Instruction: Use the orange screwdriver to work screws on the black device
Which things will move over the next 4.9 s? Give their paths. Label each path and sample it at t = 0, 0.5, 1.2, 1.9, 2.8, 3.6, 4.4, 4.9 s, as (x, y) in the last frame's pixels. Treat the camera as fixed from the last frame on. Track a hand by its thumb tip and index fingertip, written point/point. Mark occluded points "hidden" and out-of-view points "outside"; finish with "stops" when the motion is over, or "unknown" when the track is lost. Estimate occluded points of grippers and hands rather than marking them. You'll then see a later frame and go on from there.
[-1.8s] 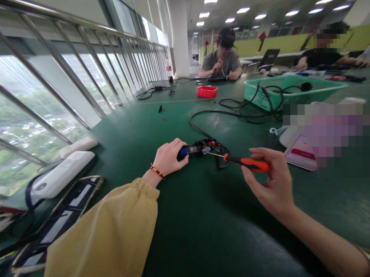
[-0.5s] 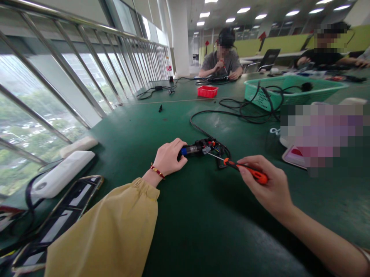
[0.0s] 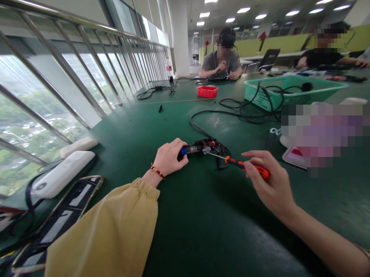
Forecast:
right hand: (244, 166)/(242, 159) (254, 161)/(244, 157) (247, 168)/(250, 156) (245, 169)/(247, 158) (242, 168)/(244, 159) (243, 167)/(247, 155) (244, 167)/(253, 151) (240, 169)/(240, 163)

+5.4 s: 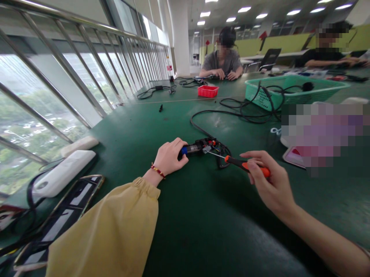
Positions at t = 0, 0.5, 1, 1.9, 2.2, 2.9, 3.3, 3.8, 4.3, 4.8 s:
right hand: (247, 164)/(241, 160) (243, 170)/(245, 159) (241, 172)/(247, 157) (242, 171)/(247, 159) (242, 170)/(249, 156) (243, 170)/(249, 155) (241, 170)/(244, 159) (241, 169)/(243, 157) (243, 167)/(251, 153) (239, 170)/(242, 159)

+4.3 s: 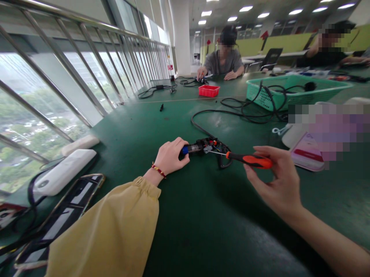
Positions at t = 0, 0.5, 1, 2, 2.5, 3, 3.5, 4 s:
orange and black screwdriver: (245, 159) (243, 168) (243, 164) (242, 169) (242, 162) (243, 162) (224, 187) (214, 200)
black corded device: (195, 147) (195, 147) (195, 147) (195, 147) (195, 148) (195, 148) (194, 147) (180, 149)
left hand: (187, 155)/(188, 147) (188, 155)/(189, 146) (190, 154)/(188, 147) (190, 154)/(188, 147) (189, 154)/(188, 147) (189, 154)/(188, 147) (190, 153)/(188, 146) (174, 156)/(172, 145)
right hand: (245, 168)/(252, 153) (240, 170)/(243, 159) (242, 169)/(246, 155) (240, 170)/(242, 161) (242, 171)/(244, 157) (244, 169)/(249, 154) (224, 198)/(218, 190) (220, 221)/(209, 211)

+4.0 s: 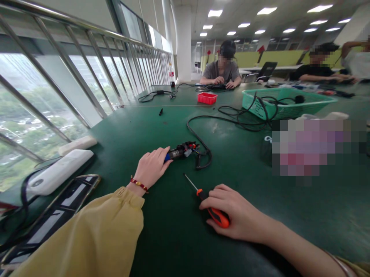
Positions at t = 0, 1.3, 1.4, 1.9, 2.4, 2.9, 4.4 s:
orange and black screwdriver: (207, 202) (208, 203) (208, 203) (211, 196) (211, 195) (211, 195) (222, 191)
black corded device: (177, 153) (115, 149) (116, 146) (182, 149) (193, 145) (193, 145) (186, 148)
left hand: (171, 160)/(170, 149) (111, 153)/(107, 147) (111, 151)/(106, 145) (173, 155)/(175, 145) (161, 146)/(166, 141) (155, 166)/(163, 161) (182, 156)/(187, 154)

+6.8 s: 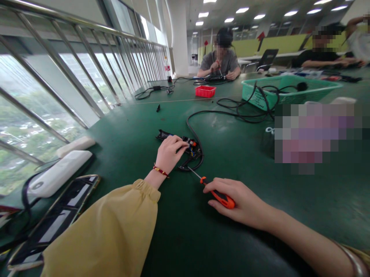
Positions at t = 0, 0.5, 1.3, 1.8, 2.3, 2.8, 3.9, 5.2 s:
orange and black screwdriver: (213, 190) (224, 172) (238, 162) (236, 162) (233, 167) (234, 171) (233, 174) (234, 168)
black corded device: (179, 141) (180, 142) (191, 152) stops
left hand: (188, 147)/(188, 146) (180, 147)/(182, 135) (197, 160)/(194, 146) (197, 160)/(194, 147) (196, 159)/(192, 147) (194, 160)/(195, 143) stops
right hand: (211, 206)/(204, 196) (224, 181)/(224, 173) (236, 168)/(238, 160) (239, 167)/(236, 160) (237, 175)/(244, 160) (235, 176)/(238, 164) (232, 178)/(237, 164) (236, 177)/(242, 160)

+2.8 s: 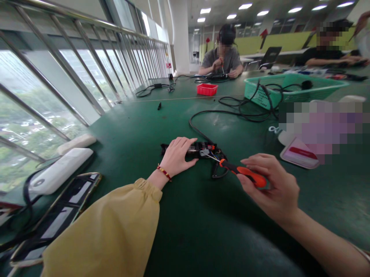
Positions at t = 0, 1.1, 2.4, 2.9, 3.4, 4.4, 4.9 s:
orange and black screwdriver: (238, 171) (237, 173) (238, 167) (237, 169) (238, 175) (248, 167) (248, 167)
right hand: (239, 176)/(243, 163) (236, 178)/(242, 163) (240, 176)/(247, 159) (238, 178)/(244, 165) (238, 177)/(234, 172) (251, 164)/(244, 166) (252, 165)/(245, 168)

